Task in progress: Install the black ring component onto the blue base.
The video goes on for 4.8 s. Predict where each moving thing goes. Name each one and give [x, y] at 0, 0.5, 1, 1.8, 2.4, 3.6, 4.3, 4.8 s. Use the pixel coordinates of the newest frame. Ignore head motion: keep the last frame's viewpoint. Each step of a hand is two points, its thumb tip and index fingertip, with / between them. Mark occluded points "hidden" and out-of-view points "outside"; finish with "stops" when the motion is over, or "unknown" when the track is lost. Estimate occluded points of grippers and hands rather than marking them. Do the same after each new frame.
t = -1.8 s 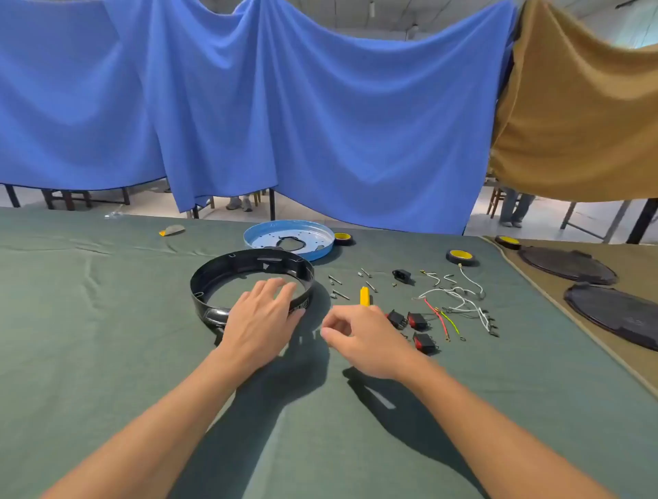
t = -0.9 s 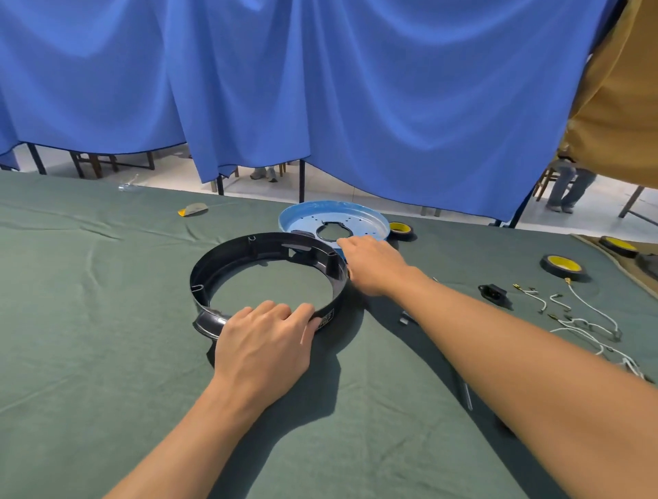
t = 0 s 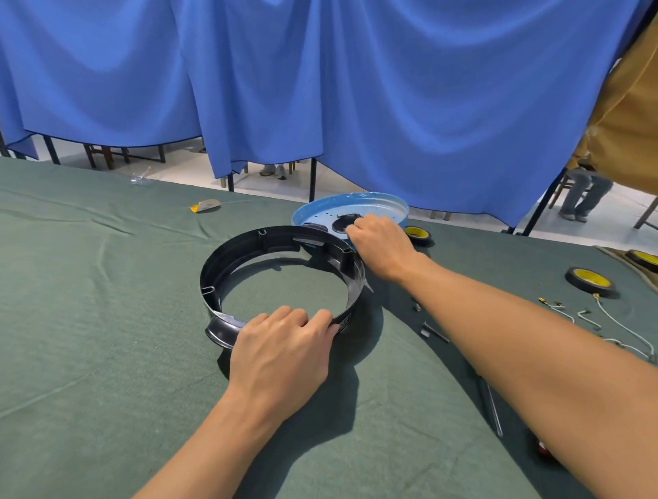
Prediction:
black plastic ring: [282, 282] [291, 297] [313, 378] hidden hidden hidden hidden hidden
round blue base: [350, 216] [400, 202] [435, 203] [495, 365] outside [414, 472] [407, 471] [385, 447]
left hand: [329, 322]/[310, 340] [327, 323]/[308, 341] [324, 335]/[314, 314] [300, 262]/[300, 250] [295, 361]/[299, 380] [328, 327]/[321, 308] [312, 291]/[310, 271] [328, 279]/[315, 274]
right hand: [353, 234]/[355, 235] [419, 222]/[415, 227] [487, 239]/[469, 224] outside outside/[535, 488] [457, 358]/[447, 349] [429, 384]/[431, 367] [407, 417]/[408, 349]

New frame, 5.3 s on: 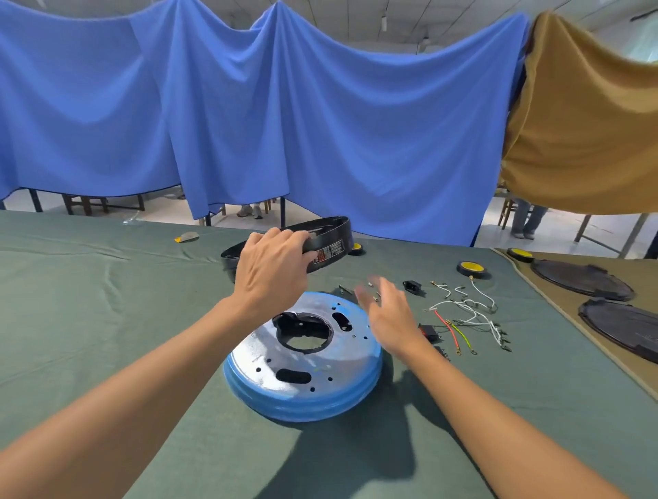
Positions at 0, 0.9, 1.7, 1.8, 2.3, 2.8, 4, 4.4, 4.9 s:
black plastic ring: [288, 251] [378, 235] [316, 306] [303, 315] [280, 329] stops
left hand: [310, 244]/[305, 234] [307, 216]/[322, 221] [273, 256]/[272, 276] [267, 263]/[266, 287] [264, 281]/[258, 306] [261, 278]/[248, 302] [274, 283]/[257, 306] [252, 285]/[245, 304] [261, 281]/[260, 297]
right hand: [355, 283]/[363, 276] [407, 264]/[404, 273] [380, 296]/[384, 304] [370, 302]/[380, 312] [360, 317]/[384, 333] [373, 300]/[377, 319] [363, 291]/[366, 314] [360, 288]/[370, 300] [369, 295]/[372, 302]

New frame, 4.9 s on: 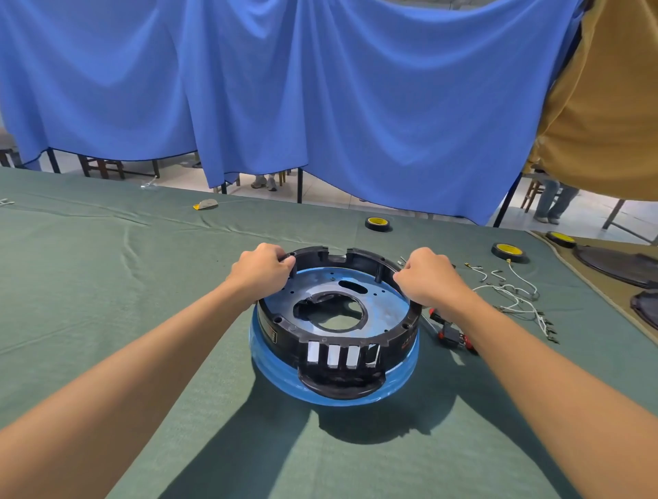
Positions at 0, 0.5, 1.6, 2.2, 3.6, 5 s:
black plastic ring: [337, 317] [337, 317] [319, 305] [328, 305] [319, 306] [303, 311]
left hand: [289, 253]/[286, 270] [287, 254]/[284, 270] [265, 236]/[243, 263] [272, 238]/[245, 261] [360, 300]/[355, 305] [394, 284]/[376, 257]
right hand: [405, 275]/[410, 282] [403, 275]/[412, 283] [398, 251]/[395, 278] [408, 245]/[397, 278] [379, 268]/[369, 256] [375, 276]/[368, 266]

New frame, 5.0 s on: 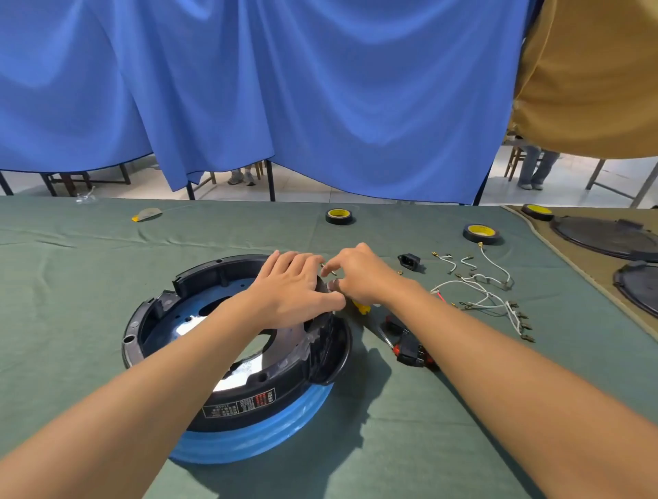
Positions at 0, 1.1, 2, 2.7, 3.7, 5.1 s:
black plastic ring: [236, 337] [236, 339] [232, 340] [235, 338] [211, 308] [199, 304]
round blue base: [239, 365] [239, 365] [239, 365] [239, 365] [239, 365] [225, 336]
left hand: [340, 295]/[325, 260] [344, 294]/[325, 247] [291, 260]/[304, 242] [292, 260]/[305, 245] [265, 390]/[273, 274] [272, 288]/[271, 290]
right hand: [326, 282]/[319, 270] [321, 265]/[322, 265] [309, 271]/[308, 273] [315, 280]/[314, 276] [291, 288]/[301, 285] [316, 307]/[317, 298]

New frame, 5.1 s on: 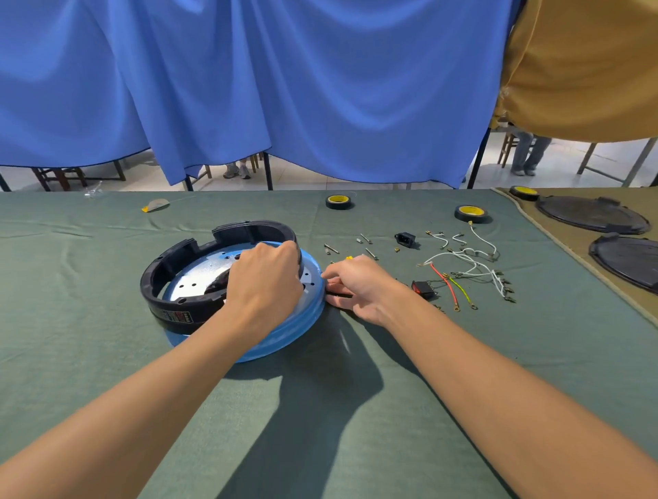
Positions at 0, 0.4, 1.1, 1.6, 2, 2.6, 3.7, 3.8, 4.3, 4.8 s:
black plastic ring: [222, 276] [223, 267] [248, 274] [246, 279] [234, 285] [233, 290] [235, 290] [235, 291] [231, 284] [239, 275]
round blue base: [247, 301] [248, 303] [249, 303] [247, 308] [240, 316] [239, 317] [240, 321] [240, 321] [240, 321] [249, 312]
left hand: [284, 262]/[284, 262] [287, 254]/[288, 248] [320, 272]/[315, 247] [328, 318]/[312, 255] [316, 310]/[302, 264] [321, 305]/[303, 261] [341, 297]/[310, 259] [338, 301]/[309, 259] [320, 319]/[304, 262] [325, 325]/[311, 247]
right hand: [324, 279]/[324, 271] [325, 285]/[324, 272] [333, 282]/[331, 267] [328, 287]/[326, 274] [320, 292]/[317, 285] [320, 291]/[313, 287] [313, 252]/[309, 259] [321, 252]/[317, 261] [330, 262]/[326, 272] [334, 280]/[328, 286]

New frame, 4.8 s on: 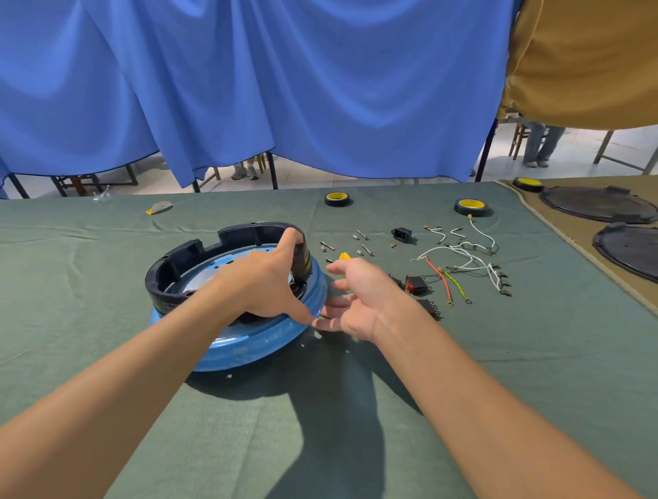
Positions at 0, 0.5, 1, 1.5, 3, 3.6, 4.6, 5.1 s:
black plastic ring: [228, 273] [219, 277] [216, 273] [215, 273] [217, 281] [213, 285] [226, 278] [231, 266]
round blue base: [240, 309] [231, 306] [226, 303] [227, 303] [224, 308] [219, 311] [231, 309] [240, 297]
left hand: [314, 321]/[301, 244] [296, 264]/[280, 240] [304, 270]/[278, 225] [311, 278]/[275, 226] [295, 274]/[287, 245] [290, 273]/[284, 252] [300, 236]/[298, 240] [317, 265]/[296, 215]
right hand: [323, 276]/[318, 282] [305, 284]/[289, 277] [294, 274]/[282, 267] [293, 273]/[282, 265] [295, 287]/[291, 283] [297, 298]/[305, 291] [308, 274]/[294, 271] [309, 258]/[291, 246]

